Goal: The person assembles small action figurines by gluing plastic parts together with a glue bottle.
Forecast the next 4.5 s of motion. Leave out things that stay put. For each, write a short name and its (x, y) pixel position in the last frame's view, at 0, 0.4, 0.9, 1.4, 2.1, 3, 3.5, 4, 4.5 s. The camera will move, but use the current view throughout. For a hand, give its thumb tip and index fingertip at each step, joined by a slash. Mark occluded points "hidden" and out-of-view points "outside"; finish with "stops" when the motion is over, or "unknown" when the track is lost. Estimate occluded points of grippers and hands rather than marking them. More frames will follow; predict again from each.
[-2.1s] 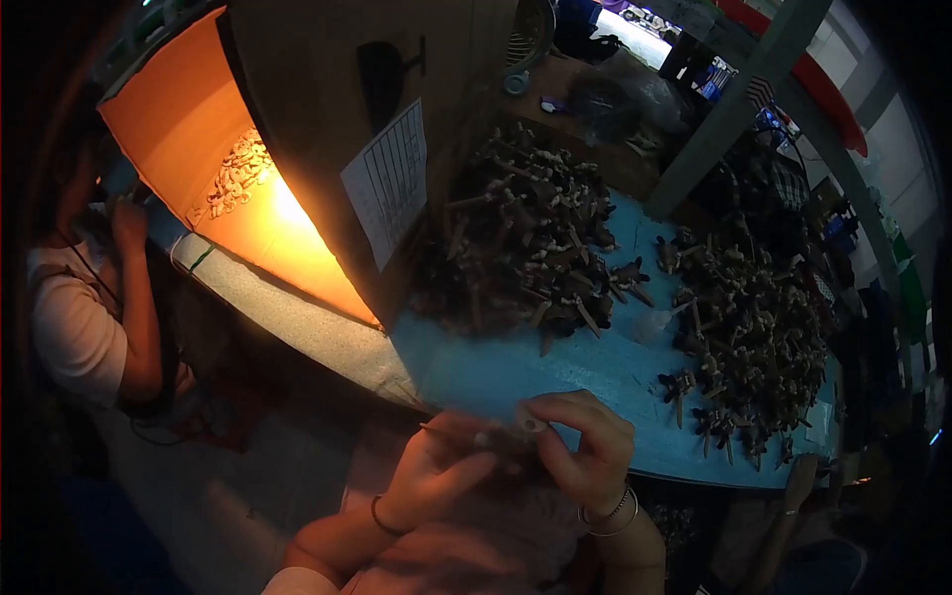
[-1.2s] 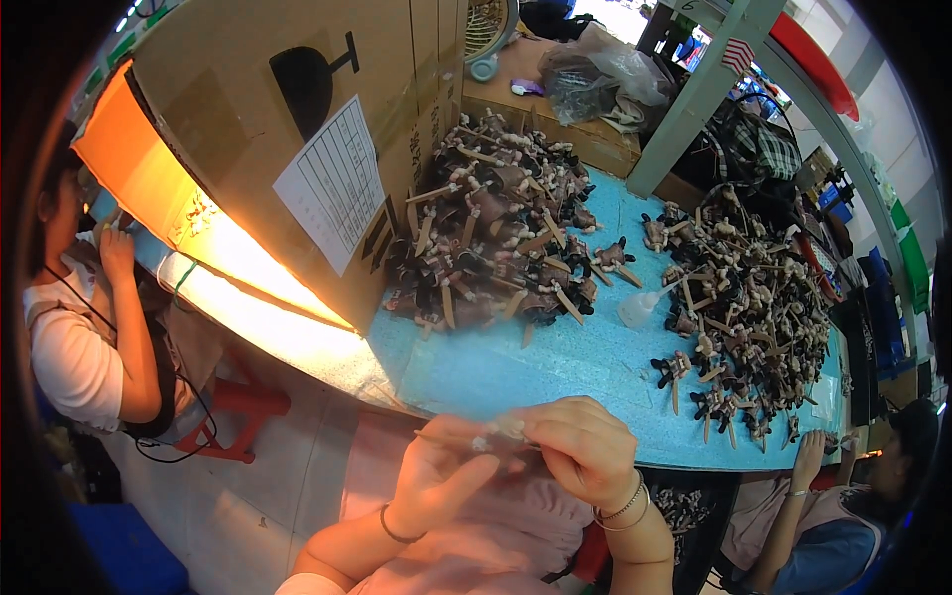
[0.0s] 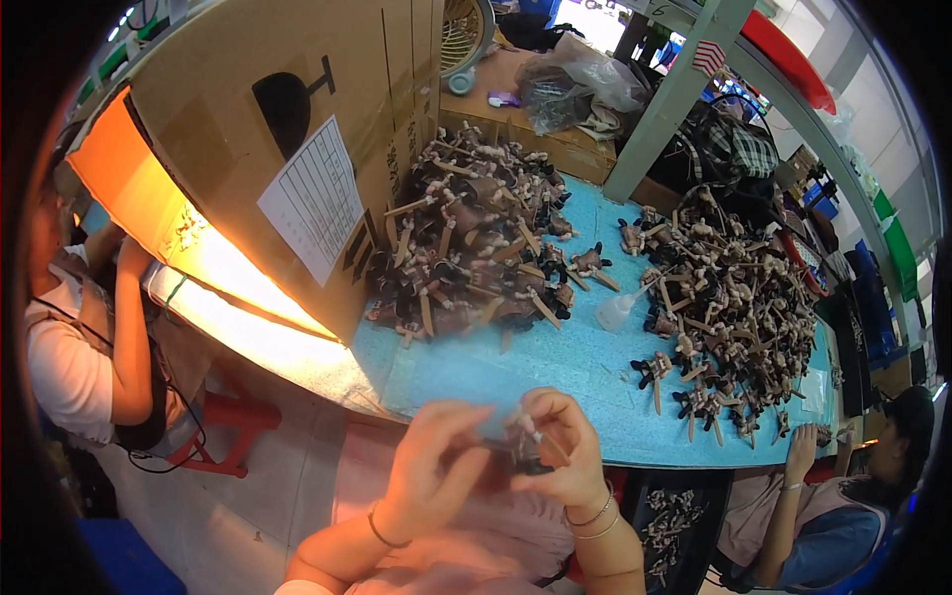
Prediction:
translucent glue bottle with long nozzle: (616, 311) (616, 311) (616, 311) (616, 311) (616, 311) (616, 311) (616, 311) (620, 318) (657, 401)
brown action figurine with sword: (527, 443) (537, 459) (536, 431) (547, 429) (659, 382) hidden hidden hidden hidden
brown action figurine with sword: hidden hidden hidden hidden hidden (563, 360) (561, 403) (542, 399) (490, 373)
small beige figurine head: (521, 418) (527, 434) (532, 408) (540, 409) hidden hidden hidden hidden hidden
left hand: (480, 454)/(485, 412) (501, 447)/(513, 427) (513, 470)/(517, 398) (523, 477)/(513, 388) (530, 357)/(549, 322) (553, 379)/(571, 356) (544, 415)/(550, 389) (524, 413)/(526, 388) (493, 395)/(480, 356)
right hand: (506, 488)/(530, 411) (529, 517)/(536, 422) (527, 471)/(534, 402) (532, 458)/(537, 394) (640, 407)/(677, 376) (650, 401)/(688, 382) (621, 357)/(646, 324) (597, 324)/(612, 307) (634, 419)/(658, 390)

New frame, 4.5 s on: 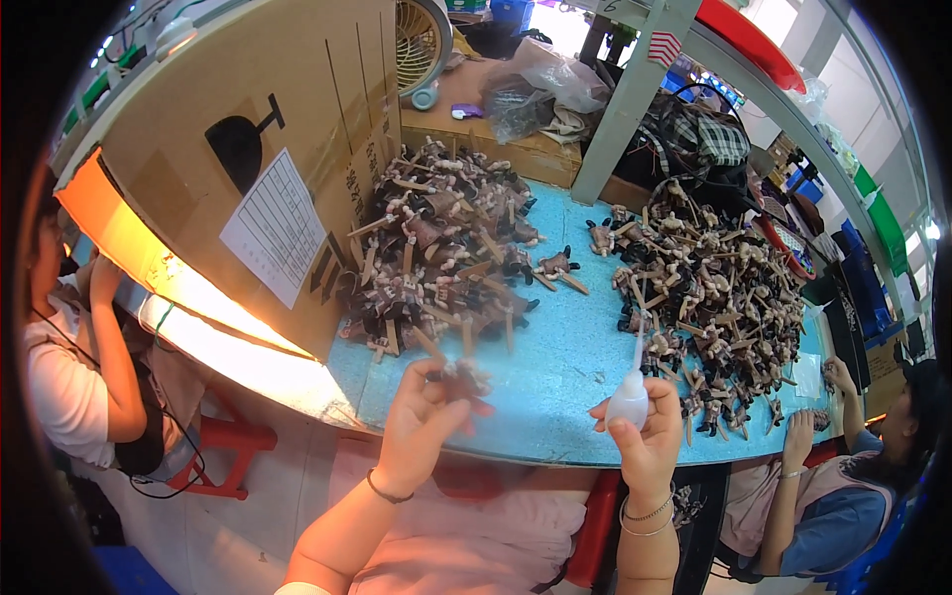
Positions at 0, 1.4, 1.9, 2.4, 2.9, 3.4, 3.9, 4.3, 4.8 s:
translucent glue bottle with long nozzle: (628, 402) (680, 469) (644, 547) (639, 541) (649, 546) (650, 542) (645, 543) (657, 532) (656, 518)
brown action figurine with sword: (458, 382) (454, 428) (462, 440) (465, 440) (461, 435) (454, 434) stops
left hand: (462, 404)/(448, 366) (449, 428)/(434, 409) (460, 441)/(435, 438) (461, 440)/(439, 435) (460, 434)/(430, 434) (456, 440)/(428, 425) (460, 449)/(436, 425) (461, 456)/(428, 428) unknown
right hand: (606, 420)/(631, 389) (691, 500)/(695, 434) (610, 593)/(656, 520) (606, 588)/(649, 515) (617, 586)/(657, 517) (633, 585)/(659, 513) (633, 582)/(658, 513) (652, 570)/(668, 502) (660, 557)/(668, 486)

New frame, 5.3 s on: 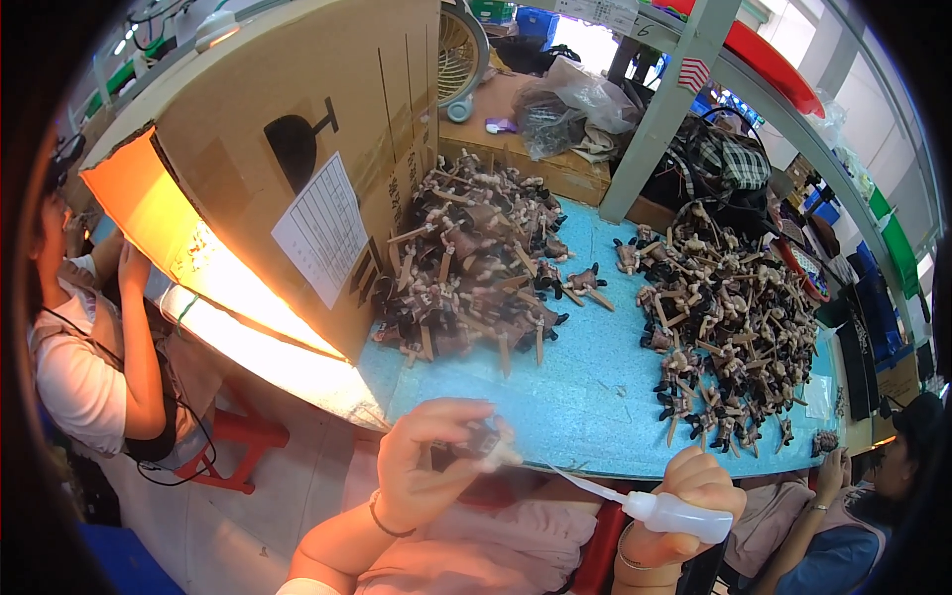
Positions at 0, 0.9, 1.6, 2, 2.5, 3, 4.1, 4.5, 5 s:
translucent glue bottle with long nozzle: (678, 516) (648, 379) hidden hidden hidden (587, 318) stops
brown action figurine with sword: (485, 443) (432, 428) (306, 423) (251, 434) (337, 432) (452, 458) (476, 468) (470, 447) (478, 434)
small beige figurine head: hidden hidden hidden hidden (375, 397) (475, 434) (485, 452) (481, 429) (486, 416)
left hand: (487, 458)/(462, 432) (446, 440)/(417, 421) (322, 430)/(299, 417) (266, 442)/(245, 431) (344, 451)/(329, 421) (448, 483)/(450, 443) (469, 497)/(475, 462) (474, 458)/(461, 432) (483, 450)/(470, 425)
right hand: (683, 553)/(689, 491) (647, 387)/(656, 375) (504, 387)/(498, 362) (333, 333)/(337, 313) (382, 411)/(375, 389) (485, 439)/(479, 418) (507, 475)/(507, 452) (497, 454)/(500, 439) (495, 466)/(500, 428)

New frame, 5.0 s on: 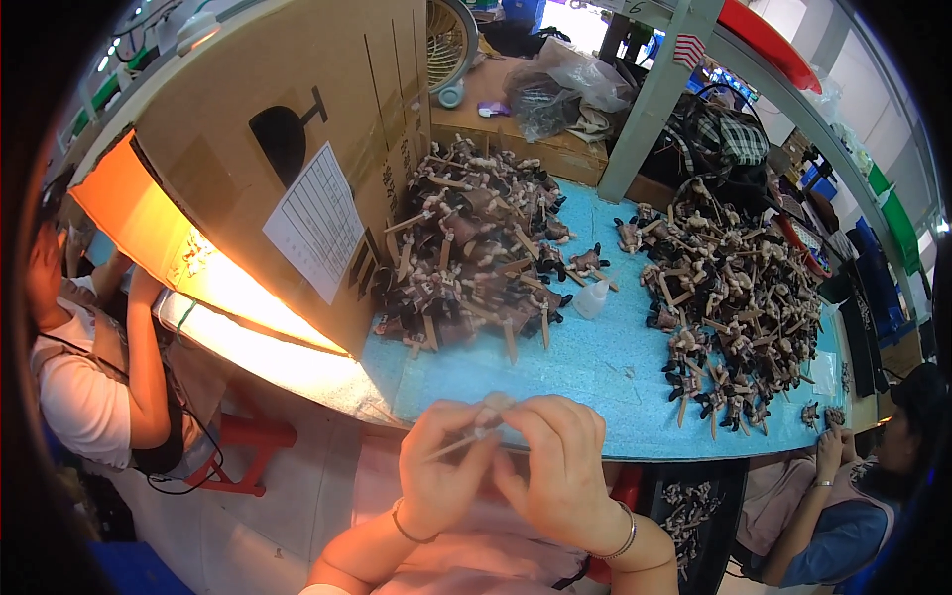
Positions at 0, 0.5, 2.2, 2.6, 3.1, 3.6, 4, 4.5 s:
translucent glue bottle with long nozzle: (591, 300) (591, 300) (591, 300) (591, 300) (591, 300) (591, 300) (591, 303) (627, 333)
brown action figurine with sword: (488, 424) (561, 428) (569, 430) (573, 439) (613, 412) (660, 385) stops
brown action figurine with sword: hidden hidden hidden hidden hidden (520, 351) (504, 377) (543, 377)
brown figurine with black boots: hidden hidden hidden hidden hidden (558, 357) (524, 431) hidden
small beige figurine head: (495, 405) (548, 401) (559, 409) (568, 421) hidden hidden hidden hidden
left hand: (494, 440)/(479, 415) (512, 436)/(519, 394) (549, 473)/(530, 384) (547, 472)/(560, 408) (537, 369)/(544, 318) (481, 379)/(502, 355) (499, 403)/(496, 372) (537, 396)/(547, 361)
right hand: (507, 455)/(511, 416) (536, 474)/(561, 397) (556, 468)/(558, 396) (559, 477)/(574, 404) (593, 432)/(618, 388) (636, 403)/(677, 358) (578, 321)/(604, 285) (610, 334)/(614, 313)

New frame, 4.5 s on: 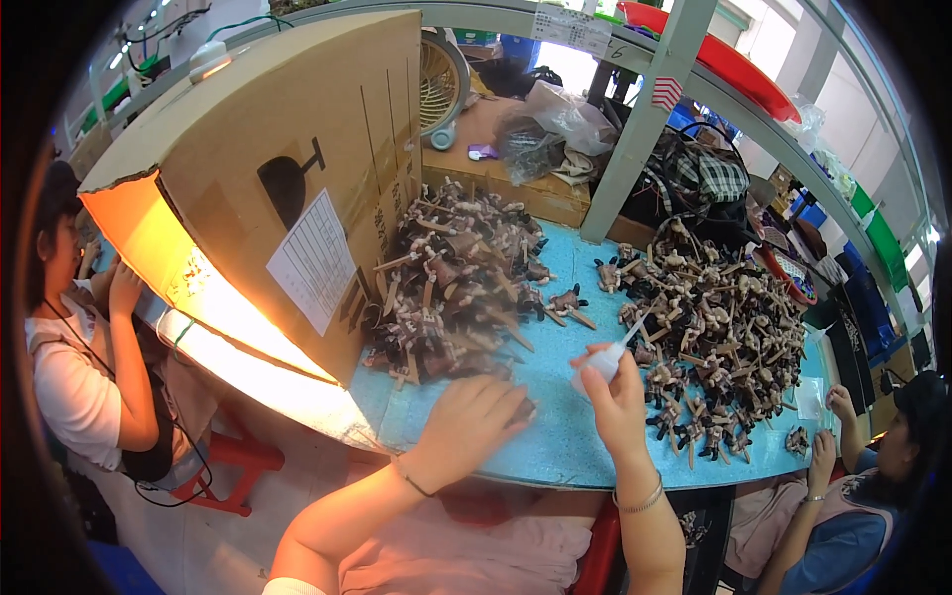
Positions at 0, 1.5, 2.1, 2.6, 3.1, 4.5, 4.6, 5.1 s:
translucent glue bottle with long nozzle: (599, 367) (611, 430) (628, 528) (621, 526) (634, 534) (645, 511) stops
brown action figurine with sword: (519, 409) (454, 421) (467, 441) (465, 443) (465, 441) (455, 449) stops
left hand: (513, 427)/(523, 394) (458, 434)/(437, 420) (466, 449)/(439, 446) (461, 451)/(440, 446) (460, 448)/(437, 446) (454, 463)/(426, 441) stops
right hand: (585, 368)/(590, 349) (600, 452)/(623, 425) (601, 573)/(644, 511) (593, 567)/(634, 507) (612, 576)/(643, 513) (642, 549)/(658, 488) stops

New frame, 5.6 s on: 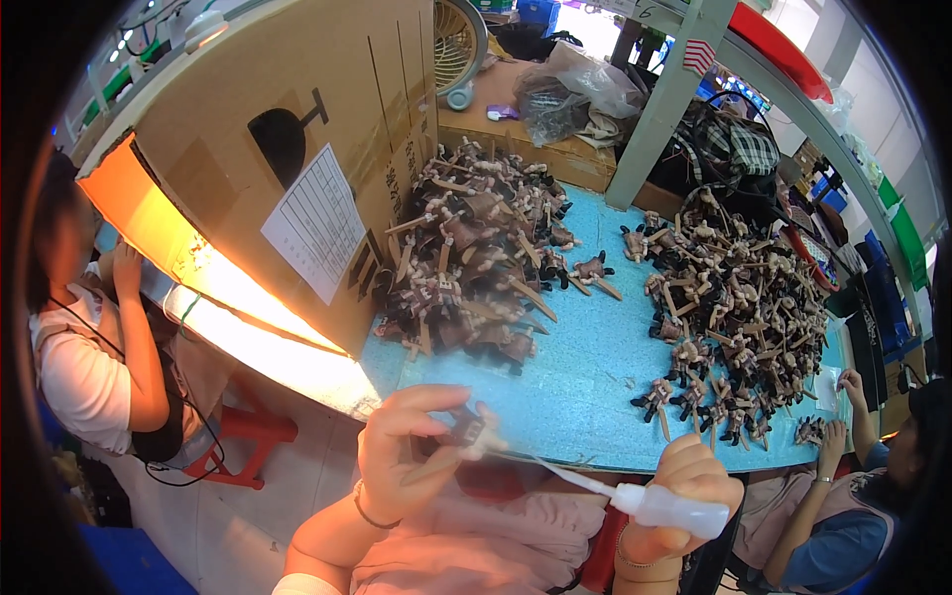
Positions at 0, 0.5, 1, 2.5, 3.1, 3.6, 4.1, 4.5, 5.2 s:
translucent glue bottle with long nozzle: (671, 510) (599, 321) (587, 314) stops
brown action figurine with sword: (470, 431) (432, 433) (290, 437) (489, 450) (492, 461) (477, 452) (479, 444) (535, 430) (544, 444)
small beige figurine head: hidden hidden hidden (522, 416) (505, 446) (494, 438) (489, 420) (540, 404) (538, 434)
left hand: (469, 445)/(438, 423) (440, 441)/(410, 425) (307, 440)/(276, 433) (486, 478)/(485, 433) (476, 483)/(490, 439) (481, 471)/(465, 441) (483, 451)/(470, 430) (521, 475)/(511, 424) (518, 455)/(524, 416)
right hand: (662, 556)/(681, 485) (585, 322)/(600, 316) (401, 420)/(402, 401) (527, 428)/(533, 408) (522, 453)/(523, 441) (524, 444)/(522, 432) (502, 453)/(505, 431) (517, 458)/(550, 401) (535, 491)/(549, 411)

